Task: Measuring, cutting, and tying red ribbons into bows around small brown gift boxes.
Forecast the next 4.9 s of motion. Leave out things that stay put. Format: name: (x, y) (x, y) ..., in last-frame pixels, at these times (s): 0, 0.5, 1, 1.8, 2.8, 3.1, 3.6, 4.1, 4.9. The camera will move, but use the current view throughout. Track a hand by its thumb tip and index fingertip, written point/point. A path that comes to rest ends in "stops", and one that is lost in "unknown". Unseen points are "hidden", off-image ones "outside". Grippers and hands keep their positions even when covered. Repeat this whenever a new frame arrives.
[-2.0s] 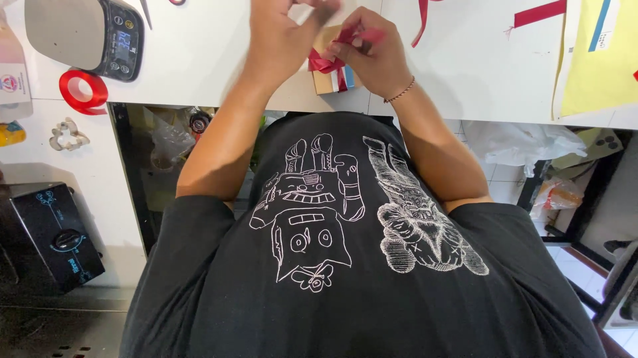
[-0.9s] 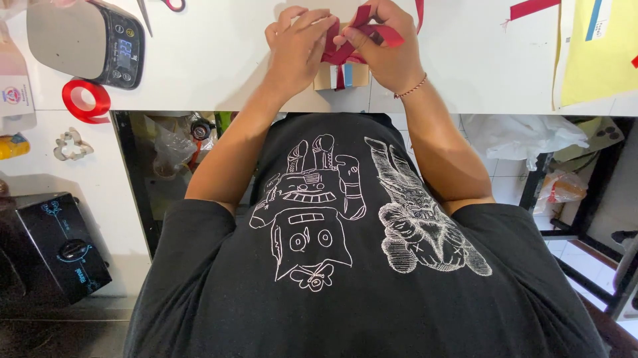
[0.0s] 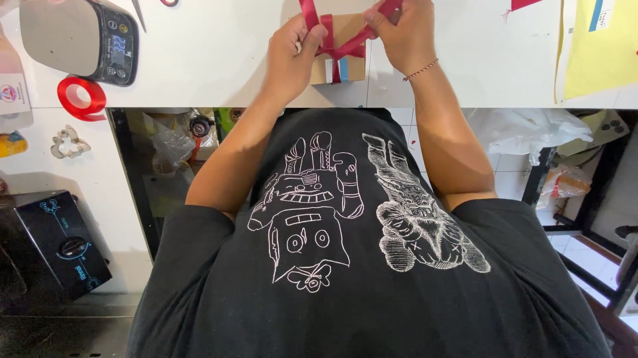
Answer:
left hand: (318, 26)/(310, 44) (310, 37)/(311, 44) (283, 54)/(291, 57) (279, 50)/(270, 47) (326, 66)/(313, 72) (334, 98)/(310, 75) (313, 64)/(315, 84) (334, 93)/(319, 80) (302, 66)/(297, 79)
right hand: (366, 11)/(373, 17) (379, 20)/(380, 16) (384, 41)/(392, 41) (380, 47)/(390, 39) (352, 66)/(359, 71) (352, 66)/(357, 70) (337, 73)/(341, 74) (342, 70)/(345, 69) (366, 58)/(374, 65)

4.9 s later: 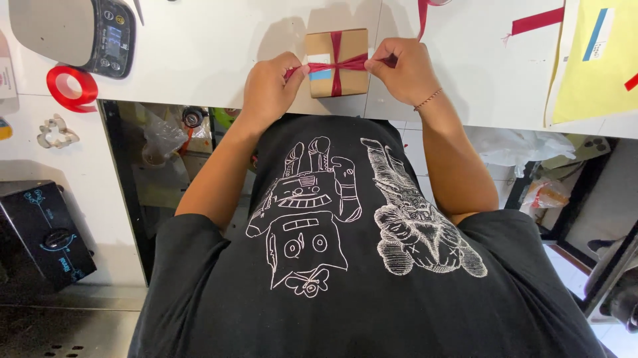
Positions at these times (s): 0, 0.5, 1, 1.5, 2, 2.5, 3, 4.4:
dark red bow ribbon: (337, 65) (336, 74) (338, 58) (336, 52) (336, 57) (335, 57) (337, 55) (336, 61)
left hand: (303, 67)/(297, 79) (307, 79)/(303, 88) (336, 59)/(339, 57) (335, 61)/(332, 55) (329, 64)/(335, 56) (334, 60)/(336, 53) (337, 66)/(340, 57) (334, 70)/(331, 68)
right hand: (368, 63)/(375, 70) (372, 87)/(371, 91) (343, 59)/(342, 55) (341, 56)/(358, 52) (344, 61)/(336, 54) (346, 63)/(348, 67) (346, 58)/(338, 46) (345, 63)/(343, 72)

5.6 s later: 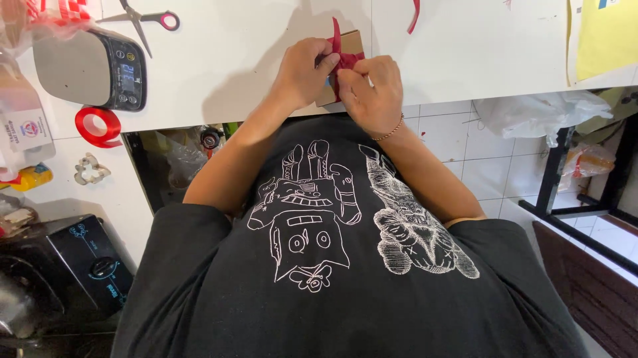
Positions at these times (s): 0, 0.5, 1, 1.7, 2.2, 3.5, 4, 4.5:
left hand: (333, 55)/(321, 70) (327, 61)/(332, 61) (315, 42)/(324, 44) (309, 46)/(323, 49) (299, 20)/(301, 25) (322, 70)/(326, 79) (332, 67)/(330, 83) (335, 64)/(334, 80)
right hand: (346, 71)/(342, 76) (338, 66)/(337, 72) (363, 82)/(346, 82) (368, 83)/(353, 85) (350, 99)/(349, 85) (346, 52)/(346, 54) (339, 96)/(349, 81) (354, 93)/(355, 92)

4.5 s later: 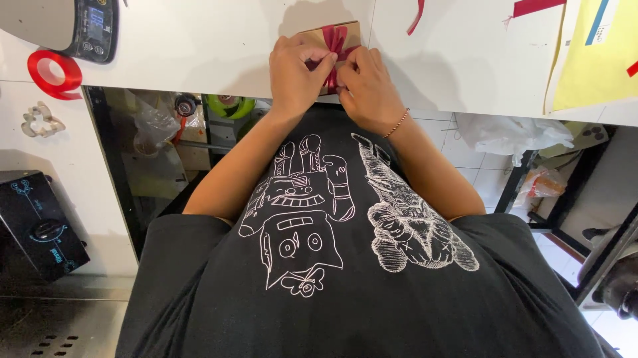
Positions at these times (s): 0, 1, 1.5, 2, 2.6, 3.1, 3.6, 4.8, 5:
small brown gift box: (330, 58) (328, 58) (324, 60) (326, 52) (391, 54) (518, 90) outside outside outside
dark red bow ribbon: (335, 52) (331, 53) (327, 60) (365, 55) (435, 60) (573, 97) outside outside outside
long dark red ribbon: (419, 14) (419, 14) (419, 14) (419, 14) (419, 14) (419, 14) (419, 14) outside outside
left hand: (332, 52)/(330, 69) (322, 56)/(316, 78) (329, 94)/(294, 27) (297, 73)/(326, 62) outside outside outside outside outside
right hand: (347, 85)/(349, 84) (339, 54)/(348, 55) (347, 90)/(320, 13) (362, 101)/outside (416, 108)/outside (529, 137)/outside outside outside outside

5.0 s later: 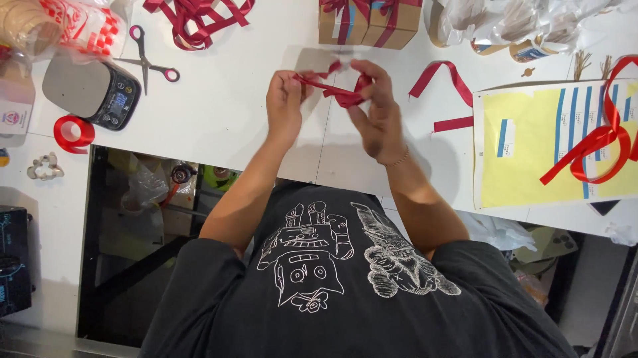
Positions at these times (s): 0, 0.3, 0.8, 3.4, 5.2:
long dark red ribbon: (337, 92) (332, 129) (173, 147) (242, 118) (265, 127)
left hand: (293, 77)/(299, 82) (330, 140)/(333, 134) (238, 138)/(242, 131) (71, 86)/(78, 80) (104, 101)/(65, 101)
right hand: (348, 101)/(354, 104) (345, 119)/(339, 117) (242, 171)/(244, 136) (574, 175)/(570, 175) unknown

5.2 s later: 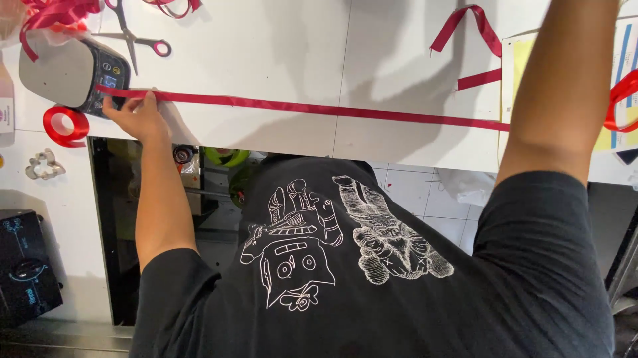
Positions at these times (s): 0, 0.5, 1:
long dark red ribbon: (334, 110) (322, 112) (322, 106)
left hand: (149, 95)/(107, 98) (156, 105)/(117, 101) (163, 92)/(147, 93)

